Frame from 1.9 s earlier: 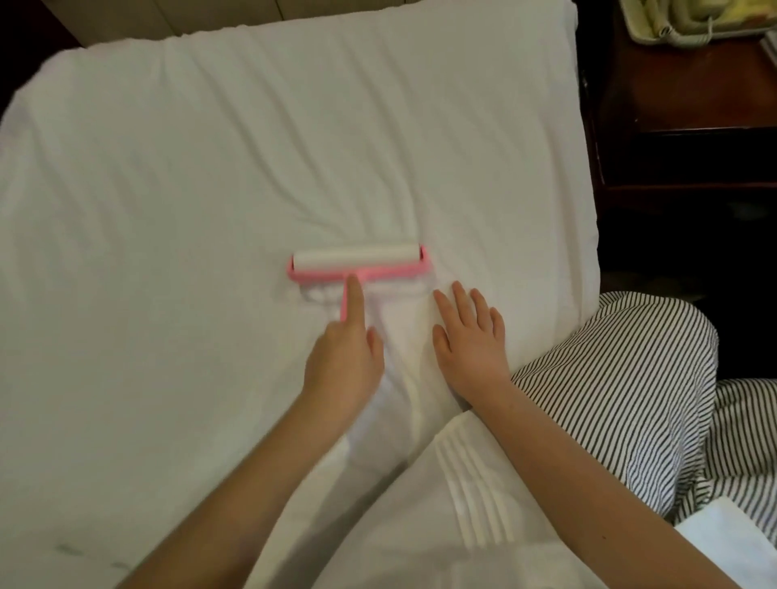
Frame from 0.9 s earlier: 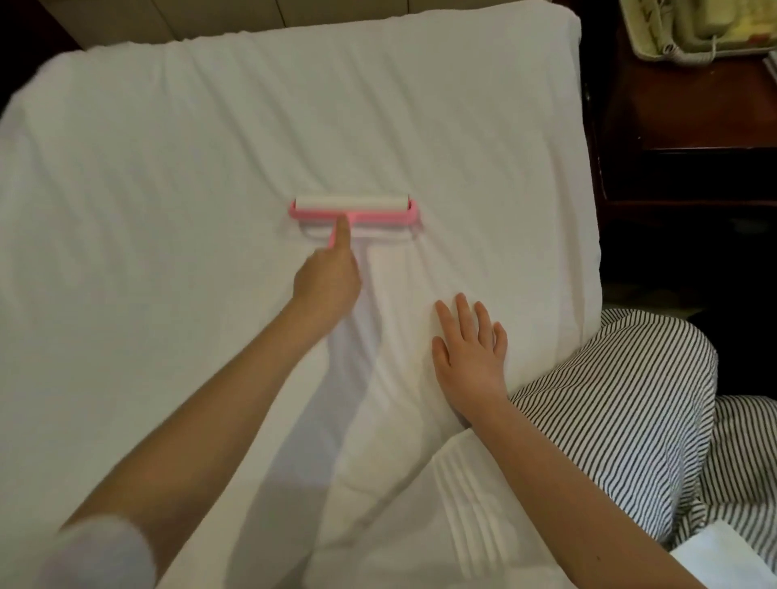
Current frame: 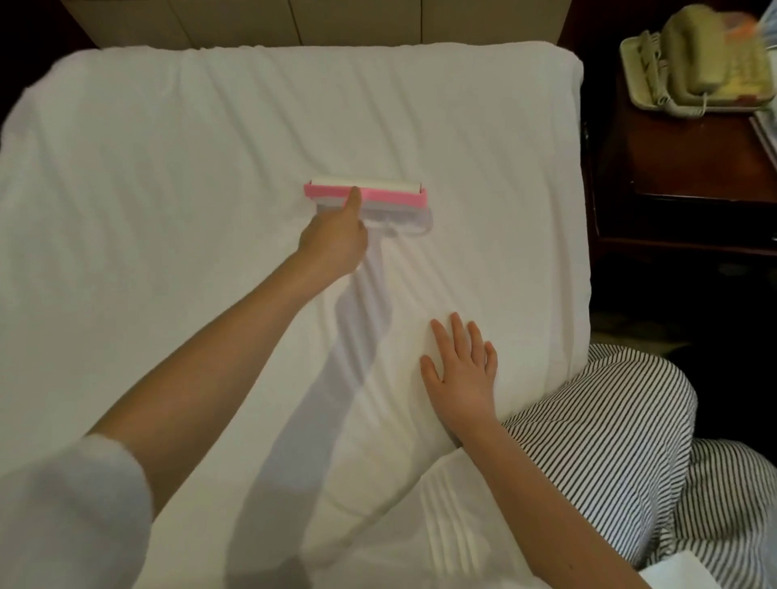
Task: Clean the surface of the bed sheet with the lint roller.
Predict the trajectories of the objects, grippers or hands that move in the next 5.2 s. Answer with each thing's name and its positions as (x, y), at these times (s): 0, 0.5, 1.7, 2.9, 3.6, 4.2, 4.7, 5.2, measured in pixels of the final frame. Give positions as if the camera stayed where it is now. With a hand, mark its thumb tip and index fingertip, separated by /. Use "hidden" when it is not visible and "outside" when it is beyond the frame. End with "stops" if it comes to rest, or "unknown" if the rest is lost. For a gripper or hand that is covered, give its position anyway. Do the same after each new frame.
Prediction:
pink lint roller: (365, 193) (335, 167) (340, 193) (360, 88) (358, 109) (353, 133) (370, 96) (365, 110)
left hand: (357, 220)/(352, 183) (331, 194)/(325, 161) (325, 216)/(327, 181) (353, 123)/(347, 91) (353, 147)/(348, 109) (346, 171)/(343, 133) (366, 121)/(368, 88) (356, 139)/(356, 107)
right hand: (425, 353)/(433, 316) (399, 262)/(424, 225) (405, 265)/(422, 230) (413, 179)/(421, 170) (418, 205)/(420, 197) (418, 224)/(425, 215) (426, 221)/(436, 203) (433, 229)/(442, 205)

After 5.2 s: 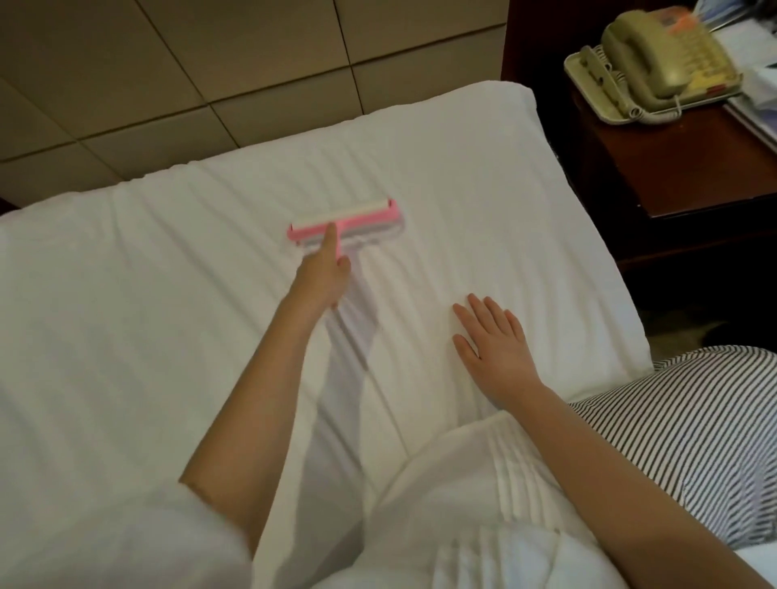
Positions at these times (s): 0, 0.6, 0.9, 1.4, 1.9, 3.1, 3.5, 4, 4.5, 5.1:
pink lint roller: (342, 222) (351, 242) (313, 194) (303, 156) (307, 144) (315, 112) (319, 154) (315, 222) (319, 194) (326, 183)
left hand: (342, 257)/(330, 220) (356, 278)/(337, 240) (309, 227)/(301, 193) (307, 182)/(293, 157) (311, 167)/(299, 142) (320, 134)/(307, 114) (321, 174)/(313, 148) (314, 250)/(307, 221) (322, 232)/(312, 198) (331, 209)/(321, 181)
right hand: (459, 331)/(458, 297) (462, 335)/(460, 301) (414, 280)/(415, 250) (389, 238)/(391, 214) (382, 241)/(394, 207) (365, 234)/(390, 195) (364, 234)/(389, 196) (386, 240)/(395, 213) (388, 268)/(397, 235) (407, 289)/(408, 260)

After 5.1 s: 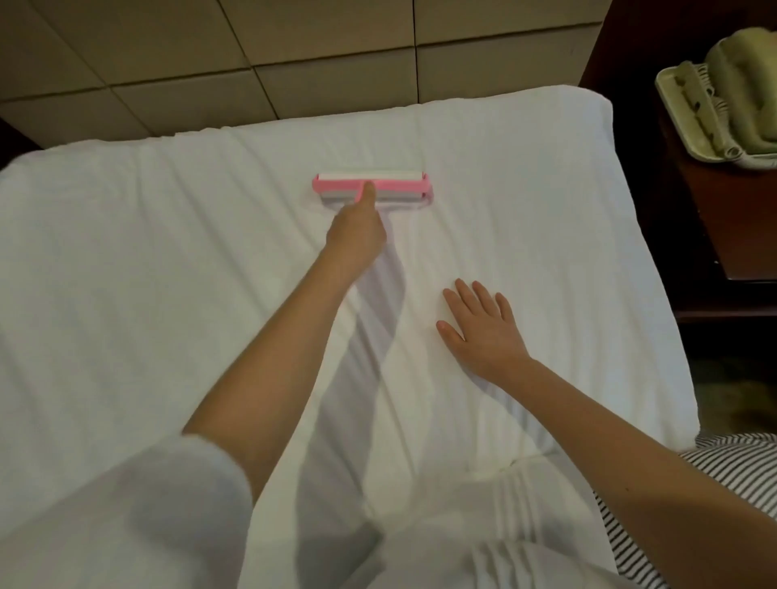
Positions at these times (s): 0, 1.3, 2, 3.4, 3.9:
pink lint roller: (371, 185) (390, 232) (423, 271) (449, 427) (473, 527)
left hand: (373, 216)/(367, 180) (389, 268)/(379, 227) (420, 330)/(403, 280) (464, 484)/(443, 420) outside/(462, 520)
right hand: (442, 318)/(447, 283) (473, 381)/(482, 335) (501, 418)/(499, 367) outside/(563, 523) outside/(581, 534)

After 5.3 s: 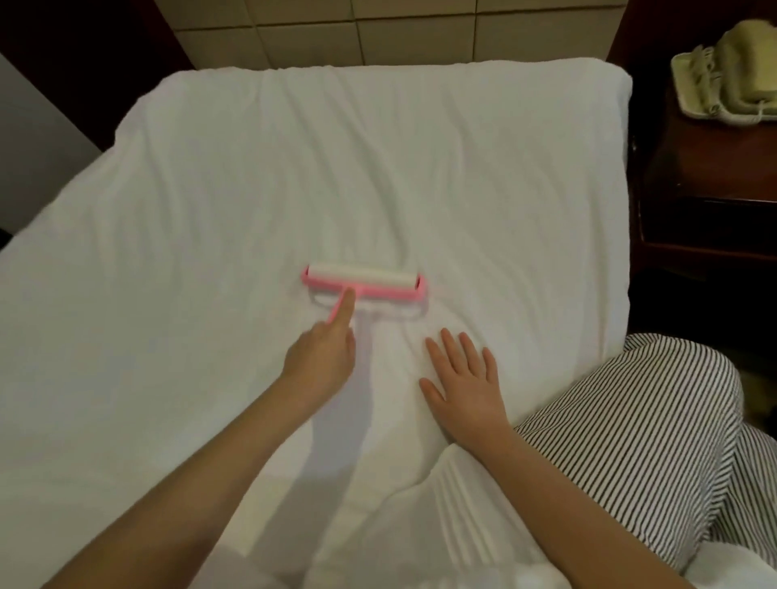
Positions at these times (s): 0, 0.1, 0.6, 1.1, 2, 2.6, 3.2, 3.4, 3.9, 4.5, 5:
pink lint roller: (362, 284) (375, 240) (362, 297) (356, 332) (386, 227) (390, 231) (388, 202) (395, 176) (402, 155) (390, 199) (358, 285)
left hand: (347, 327)/(348, 279) (364, 280)/(361, 237) (345, 334)/(353, 285) (338, 368)/(350, 318) (379, 269)/(380, 226) (391, 283)/(384, 236) (375, 234)/(373, 200) (387, 209)/(386, 177) (395, 188)/(392, 155) (377, 232)/(378, 197) (330, 314)/(347, 279)
right hand: (430, 380)/(430, 329) (434, 378)/(434, 329) (442, 368)/(446, 326) (446, 363)/(455, 326) (451, 362)/(455, 326) (452, 360)/(454, 325) (441, 352)/(441, 333) (436, 337)/(437, 317) (439, 335)/(440, 311) (440, 336)/(441, 313) (442, 335)/(438, 305)

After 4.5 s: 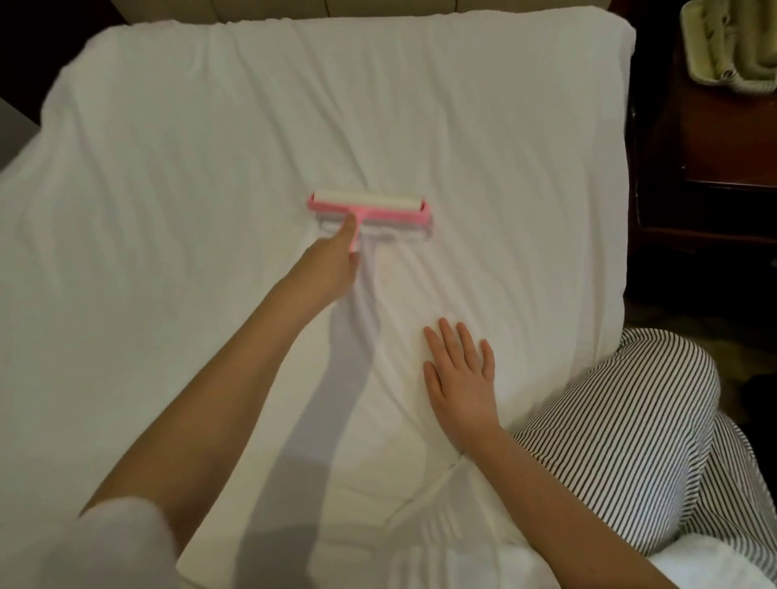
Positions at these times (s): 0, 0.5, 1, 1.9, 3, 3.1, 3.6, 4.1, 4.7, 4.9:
pink lint roller: (368, 209) (338, 320) (359, 262) (329, 407) (342, 376) (328, 423) (353, 352) (365, 306) (362, 319) (341, 394)
left hand: (355, 249)/(354, 205) (309, 359)/(325, 311) (345, 315)/(347, 258) (306, 465)/(320, 392) (318, 440)/(325, 370) (299, 489)/(316, 414) (326, 394)/(335, 336) (340, 358)/(350, 300) (348, 381)/(342, 326) (319, 465)/(316, 400)
right hand: (431, 360)/(430, 329) (432, 365)/(427, 323) (440, 379)/(433, 333) (444, 386)/(448, 344) (452, 392)/(459, 395) (452, 392)/(458, 399) (454, 397)/(462, 397) (500, 362)/(508, 357) (422, 440)/(434, 366) (417, 467)/(436, 369)

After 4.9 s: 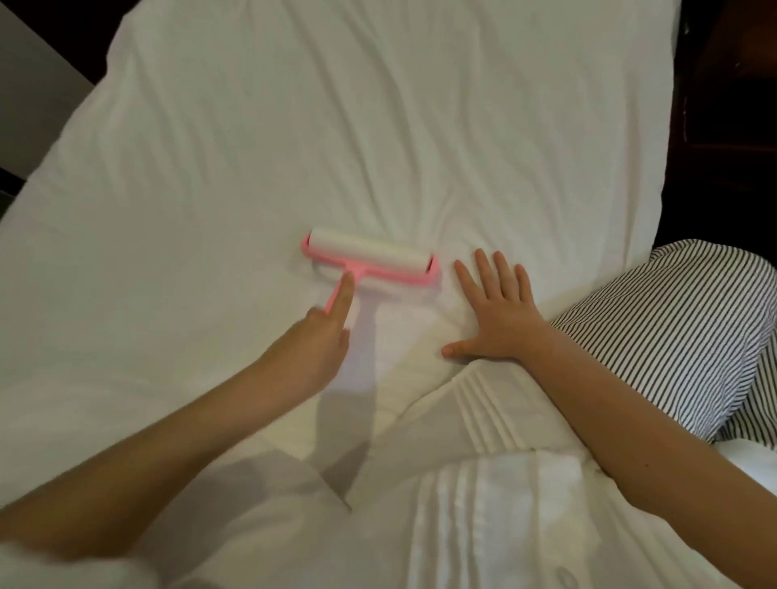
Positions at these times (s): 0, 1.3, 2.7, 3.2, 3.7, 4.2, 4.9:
pink lint roller: (368, 260) (347, 338) (434, 279) (472, 193) (551, 170) (535, 211) (546, 204)
left hand: (346, 325)/(345, 262) (318, 371)/(342, 311) (409, 336)/(430, 276) (448, 244)/(457, 182) (519, 224)/(525, 169) (507, 282)/(509, 214) (516, 262)/(534, 198)
right hand: (438, 346)/(459, 256) (446, 346)/(463, 259) (519, 315)/(557, 246) (584, 243)/(587, 224) (659, 227)/(660, 228) (672, 221)/(672, 226) (665, 213)/(666, 179)

